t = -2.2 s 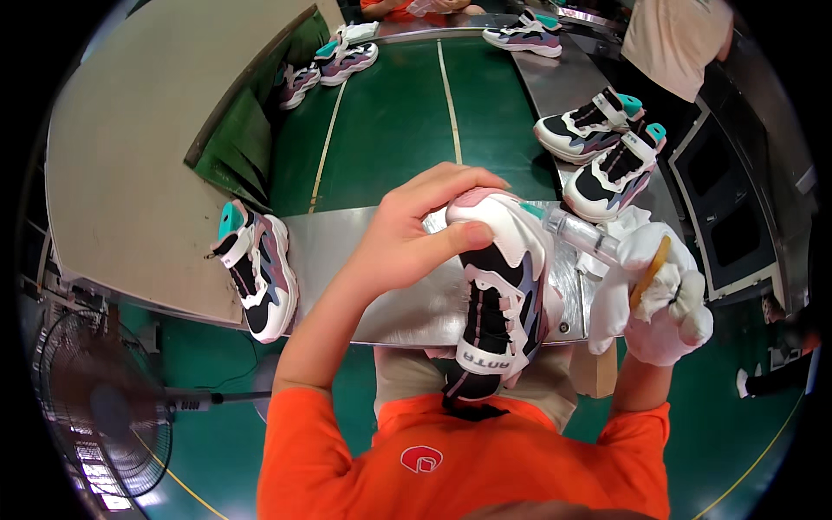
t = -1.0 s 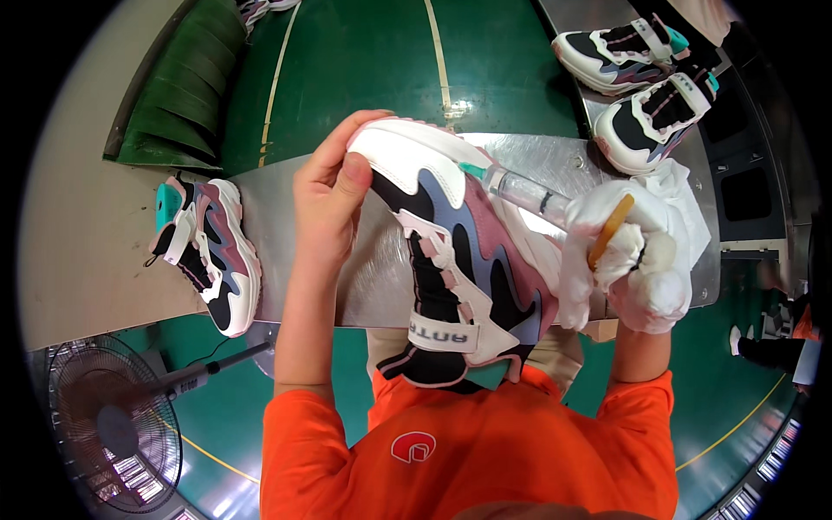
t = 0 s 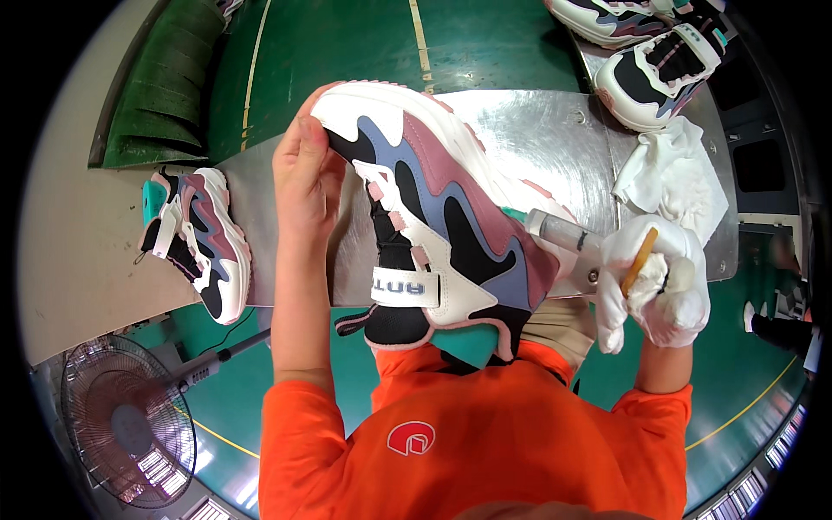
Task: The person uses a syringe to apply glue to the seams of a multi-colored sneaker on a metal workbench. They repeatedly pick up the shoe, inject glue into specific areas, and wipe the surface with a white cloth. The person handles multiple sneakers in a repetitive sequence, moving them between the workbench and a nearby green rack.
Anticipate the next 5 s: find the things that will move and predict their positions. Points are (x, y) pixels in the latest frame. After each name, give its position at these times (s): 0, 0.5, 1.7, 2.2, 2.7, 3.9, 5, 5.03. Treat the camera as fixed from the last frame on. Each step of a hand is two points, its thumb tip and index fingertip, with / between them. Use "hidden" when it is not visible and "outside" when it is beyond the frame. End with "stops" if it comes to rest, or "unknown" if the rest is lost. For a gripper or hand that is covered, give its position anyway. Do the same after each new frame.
multi-colored sneaker with teal last: (435, 221) (435, 224) (388, 198) (370, 214) (391, 228) (461, 249) (403, 211) (405, 213)
glue syringe bunched with cloth wad and yellow stick: (585, 243) (607, 265) (594, 262) (583, 259) (580, 254) (582, 277) (637, 202) (639, 187)
left hand: (306, 117)/(341, 89) (305, 113)/(336, 93) (304, 133)/(314, 135) (292, 211)/(296, 202) (339, 285)/(339, 260) (439, 375)/(439, 342) (380, 233)/(353, 145) (379, 235)/(354, 142)
right hand: (689, 308)/(610, 255) (672, 338)/(624, 270) (610, 334)/(610, 267) (595, 343)/(591, 270) (578, 342)/(584, 264) (578, 352)/(573, 286) (563, 299)/(612, 206) (563, 297)/(612, 196)

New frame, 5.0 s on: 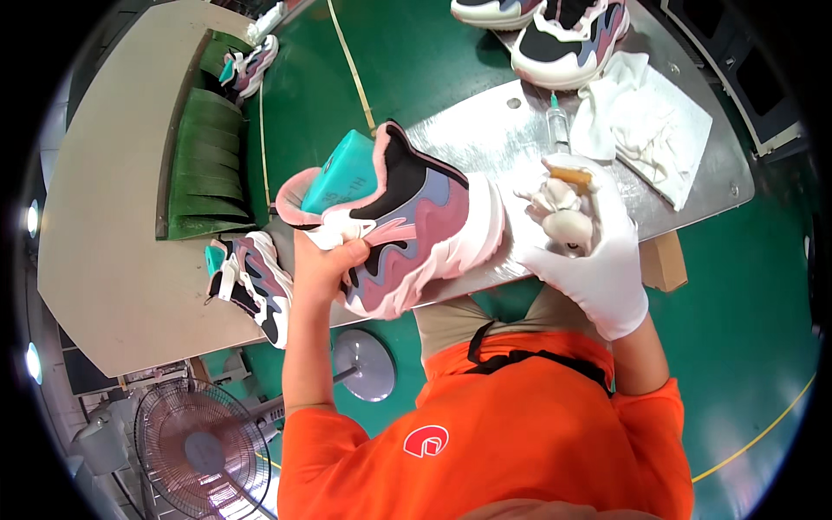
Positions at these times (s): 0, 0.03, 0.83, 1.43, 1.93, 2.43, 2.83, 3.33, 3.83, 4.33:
multi-colored sneaker with teal last: (397, 227) (397, 228) (315, 89) (309, 96) stops
multi-colored sneaker with teal last: (494, 12) (494, 12) (494, 12) outside (375, 196) (429, 215) (429, 215) (414, 264) (399, 275) (401, 278)
glue syringe bunched with cloth wad and yellow stick: (559, 146) (549, 132) (667, 160) (646, 139) (626, 168) (657, 148) (655, 138) (602, 185) (372, 237) (364, 240)
left hand: (368, 242)/(347, 187) (365, 243)/(346, 185) (306, 79)/(296, 82) outside/(487, 20) (382, 246)/(394, 232) (286, 278)/(262, 265) (319, 247)/(271, 198) (371, 310)/(362, 290) (389, 327)/(385, 318) (393, 337)/(387, 323)
right hand: (521, 256)/(541, 161) (515, 253)/(534, 151) (616, 197)/(649, 163) (612, 182)/(635, 145) (602, 217)/(618, 175) (631, 169)/(648, 139) (633, 169)/(647, 131) (599, 215)/(598, 186) (377, 250)/(400, 233) (351, 256)/(390, 232)

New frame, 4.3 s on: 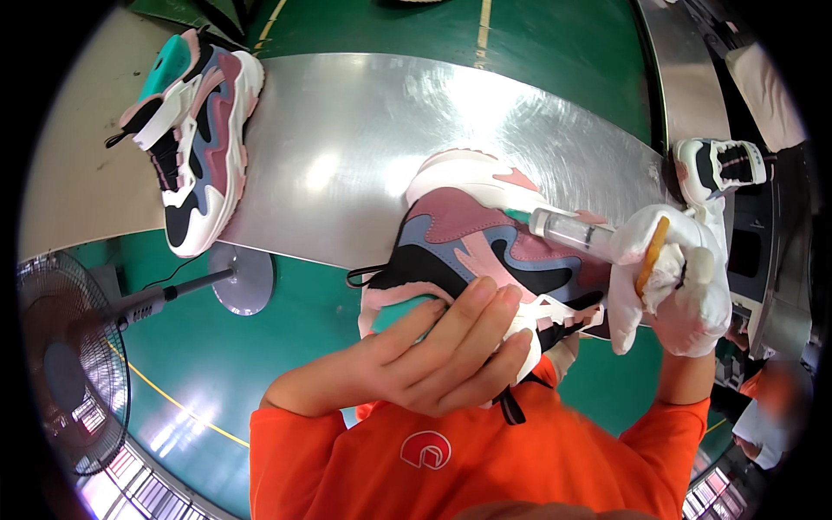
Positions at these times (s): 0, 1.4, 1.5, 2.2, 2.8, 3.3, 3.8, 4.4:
multi-colored sneaker with teal last: (481, 253) (507, 257) (504, 257) (514, 262) (513, 263) (526, 263) (542, 260) (545, 259)
glue syringe bunched with cloth wad and yellow stick: (598, 240) (657, 270) (657, 270) (680, 281) (683, 291) (685, 305) (675, 322) (677, 336)
left hand: (503, 350)/(512, 334) (500, 327)/(508, 330) (498, 333)/(509, 325) (489, 313)/(510, 312) (484, 313)/(502, 306) (489, 319)/(496, 308) (514, 322)/(513, 310) (513, 321)/(518, 305)
right hand: (701, 326)/(617, 250) (721, 316)/(680, 288) (722, 314)/(681, 291) (752, 322)/(691, 300) (742, 325)/(689, 300) (724, 353)/(687, 307) (698, 372)/(674, 324) (691, 387)/(676, 336)

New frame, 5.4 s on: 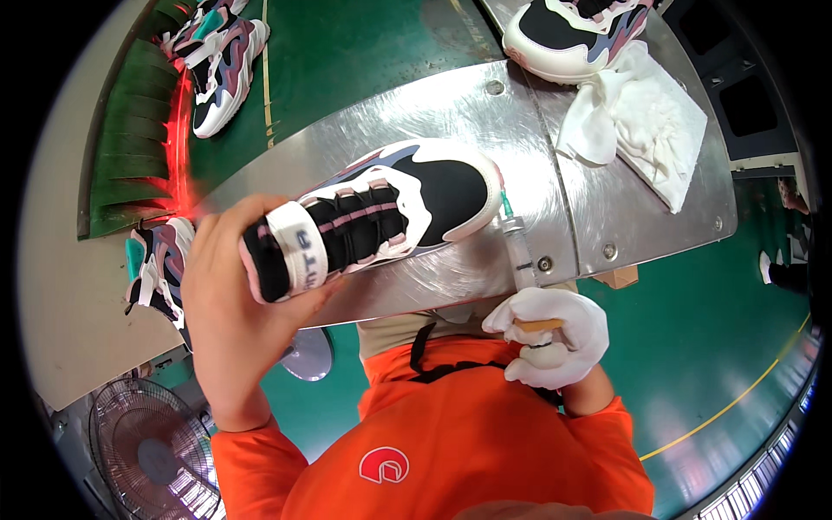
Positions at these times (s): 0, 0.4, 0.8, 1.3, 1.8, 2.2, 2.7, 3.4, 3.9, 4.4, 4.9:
multi-colored sneaker with teal last: (374, 214) (366, 210) (368, 208) (350, 212) (285, 339) (294, 387) (311, 337) (314, 307) (271, 260) (310, 223) (314, 226)
glue syringe bunched with cloth wad and yellow stick: (523, 270) (512, 273) (507, 274) (511, 269) (681, 192) (141, 28) (651, 186) (412, 400) (304, 146) (341, 159) (363, 189)
left hand: (316, 280)/(280, 211) (317, 270)/(279, 192) (272, 313)/(291, 148) (491, 195)/(473, 180) (218, 294)/(217, 150) (276, 382)/(230, 256) (197, 277)/(238, 100) (192, 198)/(256, 49) (156, 178)/(205, 86) (190, 161)/(223, 117) (194, 160)/(225, 118)
right hand: (497, 373)/(510, 308) (484, 368)/(493, 317) (483, 372)/(487, 316) (494, 355)/(509, 292) (625, 275)/(662, 183) (219, 367)/(244, 21) (650, 217)/(649, 186) unknown

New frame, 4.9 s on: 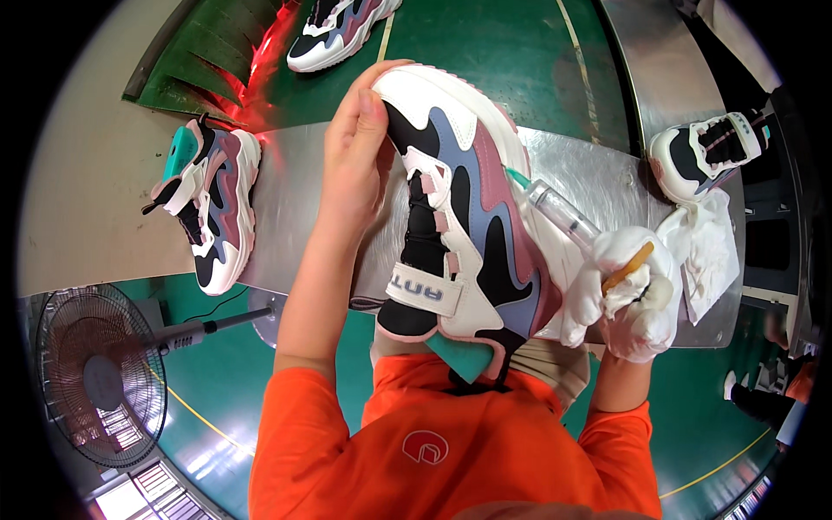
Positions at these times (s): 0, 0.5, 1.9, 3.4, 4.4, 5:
multi-colored sneaker with teal last: (465, 224) (465, 233) (444, 228) (426, 238) (443, 259) (479, 279)
glue syringe bunched with cloth wad and yellow stick: (578, 230) (600, 280) (609, 312) (596, 293) (601, 295) (603, 302)
left hand: (373, 85)/(410, 65) (369, 90)/(402, 65) (356, 90)/(385, 97) (339, 288)/(354, 275) (378, 342)/(389, 327) (459, 400)/(462, 373)
right hand: (652, 340)/(592, 251) (661, 359)/(609, 293) (629, 378)/(624, 334) (583, 373)/(601, 307) (590, 363)/(594, 306) (597, 364)/(594, 307)

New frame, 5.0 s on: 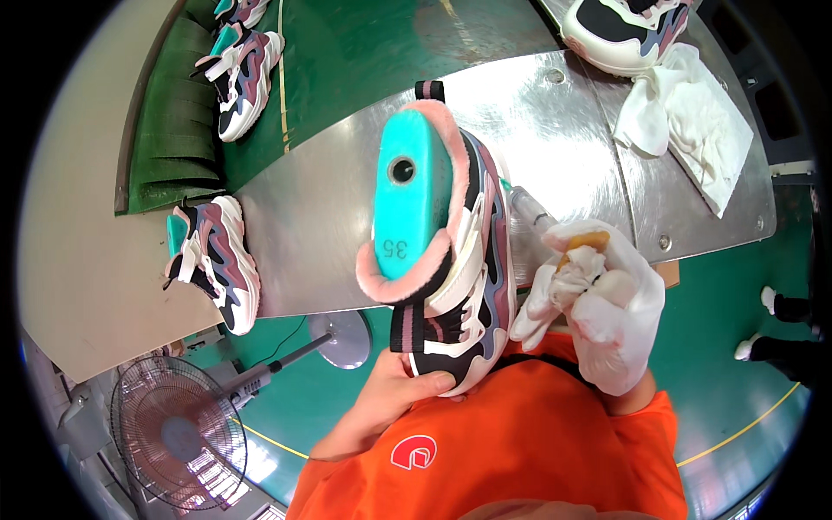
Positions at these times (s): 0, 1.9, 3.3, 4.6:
multi-colored sneaker with teal last: (445, 247) (363, 306) (306, 259) outside
glue syringe bunched with cloth wad and yellow stick: (546, 226) (549, 152) (575, 177) (672, 143)
left hand: (452, 375)/(460, 346) (339, 295)/(296, 186) (358, 241)/(321, 188) outside
right hand: (560, 306)/(542, 236) (520, 261)/(533, 151) (497, 273)/(542, 217) (618, 175)/(651, 145)

